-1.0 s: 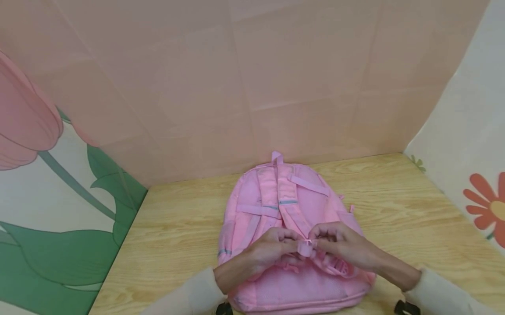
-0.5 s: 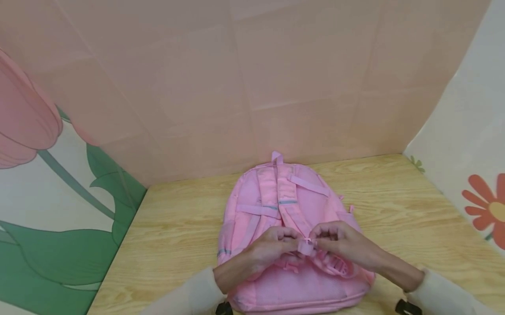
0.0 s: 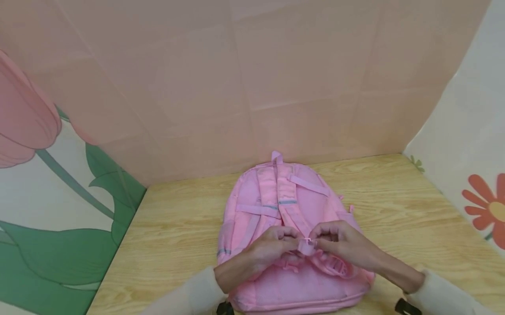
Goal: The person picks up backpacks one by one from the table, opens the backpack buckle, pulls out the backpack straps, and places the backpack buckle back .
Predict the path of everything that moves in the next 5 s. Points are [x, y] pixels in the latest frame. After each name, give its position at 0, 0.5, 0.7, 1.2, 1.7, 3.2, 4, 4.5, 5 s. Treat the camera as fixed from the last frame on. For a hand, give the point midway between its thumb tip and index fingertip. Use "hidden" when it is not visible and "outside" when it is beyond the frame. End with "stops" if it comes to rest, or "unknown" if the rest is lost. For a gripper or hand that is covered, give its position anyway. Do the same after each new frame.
right hand: [323, 245] [321, 244] [321, 247] [327, 256] [328, 254] [324, 255] [319, 251] [329, 244] [328, 246]

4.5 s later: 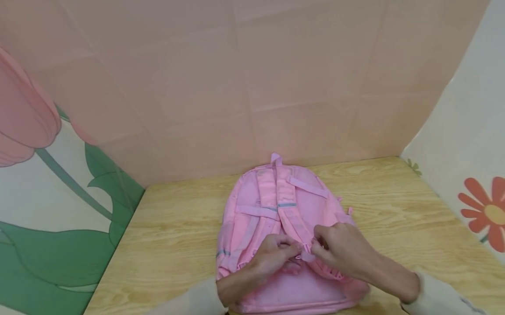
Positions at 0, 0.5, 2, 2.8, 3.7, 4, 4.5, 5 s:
pink backpack chest strap with buckle: [306, 254] [308, 253] [303, 251] [305, 248] [304, 247] stops
left hand: [313, 248] [314, 249] [308, 248] [307, 248] [303, 246] [301, 244] [296, 240] [295, 241]
right hand: [329, 245] [328, 248] [317, 251] [325, 250] [333, 249] [336, 248] [339, 247] [340, 245]

